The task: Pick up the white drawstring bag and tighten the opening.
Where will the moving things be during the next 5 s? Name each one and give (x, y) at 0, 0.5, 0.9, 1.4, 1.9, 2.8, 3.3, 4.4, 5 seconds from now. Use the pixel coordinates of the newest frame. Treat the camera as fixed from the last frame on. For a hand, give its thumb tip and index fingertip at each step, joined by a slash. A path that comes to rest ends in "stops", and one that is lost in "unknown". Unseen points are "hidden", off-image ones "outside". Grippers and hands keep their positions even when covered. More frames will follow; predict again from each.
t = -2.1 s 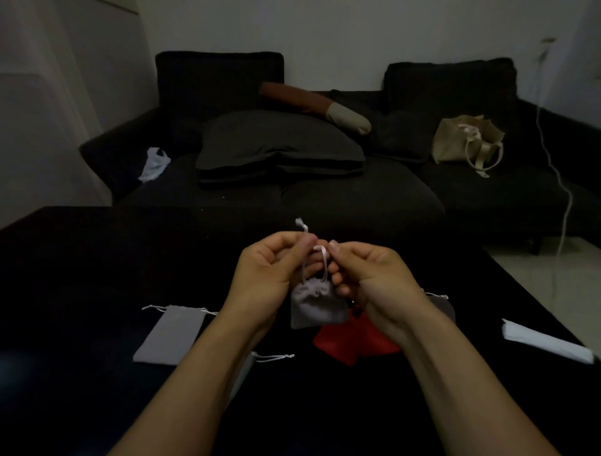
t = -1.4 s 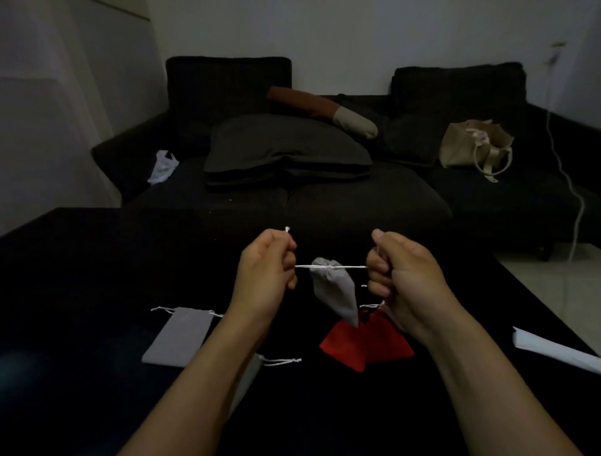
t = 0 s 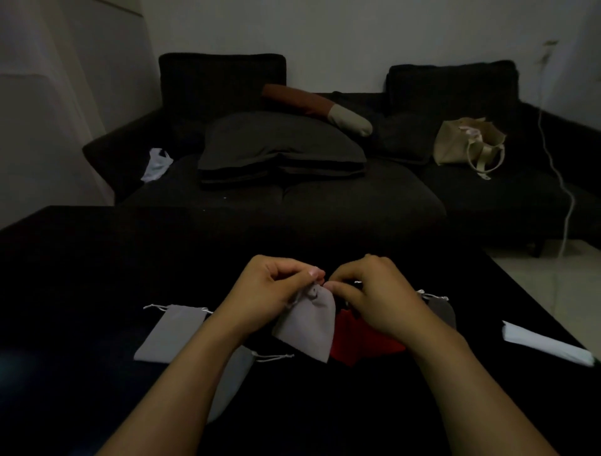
white drawstring bag: (308, 322) (313, 327) (297, 329) (310, 323) (305, 324) (334, 305) (323, 300) (335, 313) (333, 329)
left hand: (316, 271)/(327, 271) (314, 279)/(322, 279) (316, 280)/(328, 286) (314, 274)/(318, 256) (313, 276)/(322, 272) (319, 262)/(330, 258) (320, 259)/(327, 250) (320, 269)/(331, 256) (325, 286)/(336, 279)
right hand: (325, 283)/(322, 291) (317, 284)/(309, 272) (324, 287)/(325, 282) (329, 273)/(322, 266) (321, 278)/(313, 271) (332, 266)/(327, 262) (326, 258)/(312, 267) (330, 270)/(317, 281) (323, 271)/(329, 289)

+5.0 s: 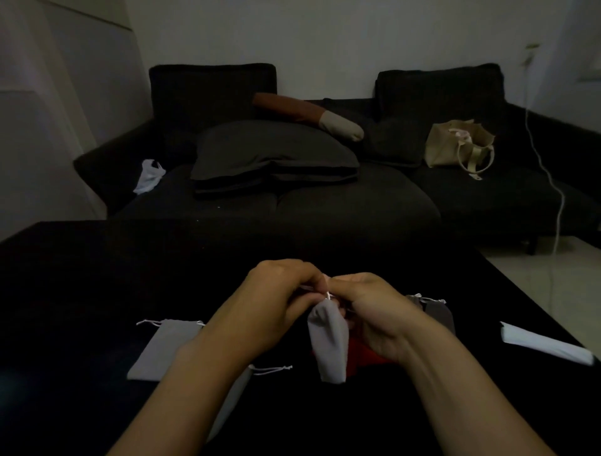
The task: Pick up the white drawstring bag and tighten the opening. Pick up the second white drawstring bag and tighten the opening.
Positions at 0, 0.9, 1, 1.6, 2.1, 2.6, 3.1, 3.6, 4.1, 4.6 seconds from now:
white drawstring bag: (330, 339) (329, 337) (326, 334) (324, 307) (294, 315) (321, 324) stops
white drawstring bag: (231, 401) (231, 401) (231, 401) (231, 401) (231, 401) (213, 411) (280, 345) (312, 304) (298, 278) (301, 300)
left hand: (320, 295)/(331, 288) (324, 291)/(331, 290) (322, 288)/(327, 289) (304, 273)/(308, 279) (275, 274)/(275, 275) (246, 385)/(243, 367) (306, 315)/(296, 303) (284, 269)/(298, 289) (236, 237)/(251, 247) (260, 248)/(270, 240)
right hand: (318, 279)/(324, 299) (318, 276)/(322, 293) (318, 271)/(317, 290) (334, 261)/(334, 283) (309, 310)/(313, 315) (264, 397)/(266, 358) (304, 279)/(289, 289) (356, 245)/(331, 258) (376, 242)/(355, 245) (371, 240)/(350, 250)

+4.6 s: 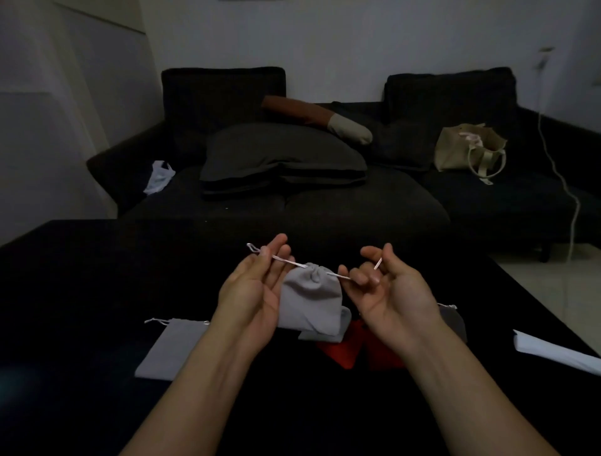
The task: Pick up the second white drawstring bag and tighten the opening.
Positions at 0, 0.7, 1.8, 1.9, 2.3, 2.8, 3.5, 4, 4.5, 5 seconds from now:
white drawstring bag: (311, 301) (320, 375) (320, 320) (324, 308) (323, 345) (306, 343) (321, 336) (318, 312) (325, 315) (330, 334)
left hand: (268, 249)/(278, 241) (337, 282)/(334, 313) (305, 271)/(322, 276) (305, 270)/(315, 264) (312, 286)/(318, 269) (305, 288)/(310, 279) (312, 271)/(320, 260) (286, 248)/(300, 272) (283, 248)/(304, 268) (333, 297)/(340, 281)
right hand: (380, 243)/(359, 253) (333, 248)/(308, 260) (320, 281)/(329, 291) (317, 289)/(321, 294) (322, 293)/(316, 293) (322, 301)/(317, 310) (324, 269)/(317, 286) (366, 234)/(372, 258) (328, 269)/(344, 269) (319, 305)/(338, 306)

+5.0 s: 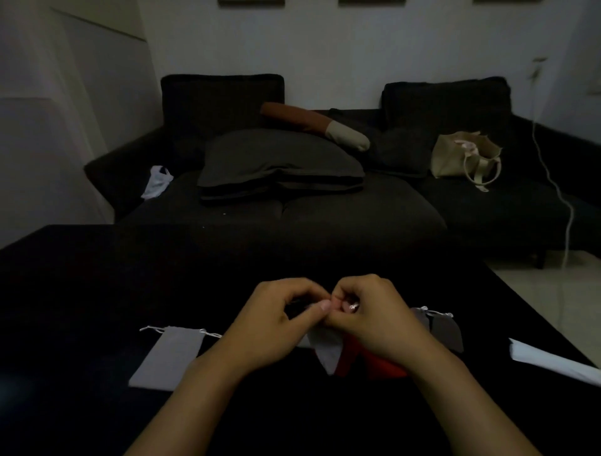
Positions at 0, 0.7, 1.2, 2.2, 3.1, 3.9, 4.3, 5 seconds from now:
white drawstring bag: (326, 347) (350, 332) (330, 357) (318, 346) (315, 337) (315, 355) (305, 348) (313, 340)
left hand: (330, 306)/(337, 290) (325, 324)/(324, 313) (316, 326)/(316, 330) (300, 297)/(307, 322) (317, 282)/(327, 303) (317, 307)/(321, 313) (310, 288)/(325, 290) (310, 293)/(312, 270)
right hand: (316, 313)/(335, 315) (340, 296)/(329, 277) (327, 314)/(338, 320) (318, 302)/(323, 317) (322, 296)/(331, 314) (317, 313)/(312, 307) (323, 284)/(323, 292) (332, 296)/(325, 299)

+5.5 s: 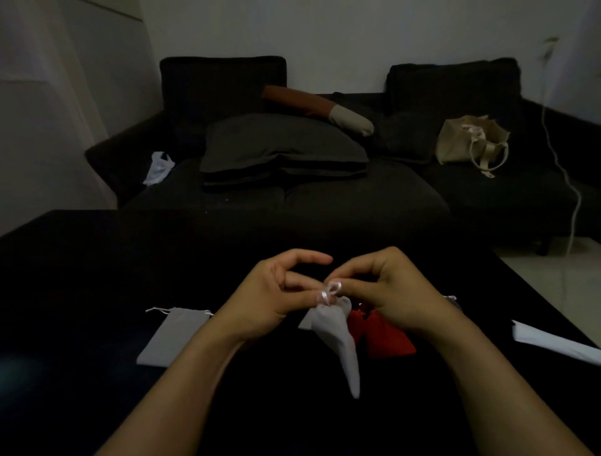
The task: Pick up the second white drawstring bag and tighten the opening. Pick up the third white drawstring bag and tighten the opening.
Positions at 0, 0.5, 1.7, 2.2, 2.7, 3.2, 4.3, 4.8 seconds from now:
white drawstring bag: (337, 340) (329, 308) (329, 323) (351, 353) (347, 307) (337, 301) (288, 334) (286, 345)
white drawstring bag: (173, 336) (173, 336) (173, 336) (173, 336) (173, 336) (173, 336) (179, 344) (234, 313)
left hand: (329, 295)/(333, 258) (322, 270)/(329, 264) (326, 274)/(326, 260) (340, 319)/(337, 310) (325, 279)/(321, 286) (323, 270)/(323, 276) (220, 302)/(194, 292) (250, 308)/(254, 290)
right hand: (332, 286)/(324, 285) (331, 275)/(324, 275) (328, 263)/(332, 286) (325, 307)/(330, 313) (340, 264)/(347, 284) (343, 256)/(341, 279) (301, 321)/(313, 325) (256, 315)/(257, 294)

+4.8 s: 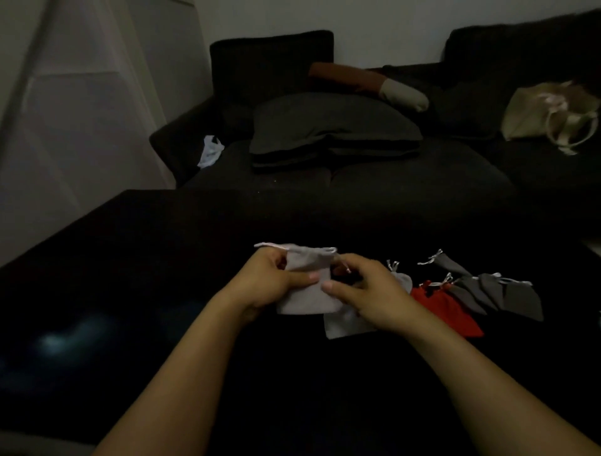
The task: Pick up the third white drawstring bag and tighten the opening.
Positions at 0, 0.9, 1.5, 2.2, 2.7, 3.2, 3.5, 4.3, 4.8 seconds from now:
white drawstring bag: (308, 280) (407, 245) (405, 244) (400, 256) (422, 319) (412, 313) (413, 310) (397, 290) (410, 309)
left hand: (316, 278)/(319, 262) (331, 191)/(379, 214) (311, 185)/(336, 228) (345, 190)/(370, 212) (397, 230)/(415, 246) (417, 242)/(421, 269) (408, 225)/(421, 261) (406, 244)/(401, 228) (389, 262)/(387, 243)
right hand: (322, 285)/(321, 267) (457, 196)/(464, 223) (469, 189)/(470, 218) (418, 217)/(411, 202) (408, 228)/(392, 223) (403, 235)/(397, 230) (406, 232)/(398, 224) (391, 265)/(381, 247) (394, 272)/(392, 276)

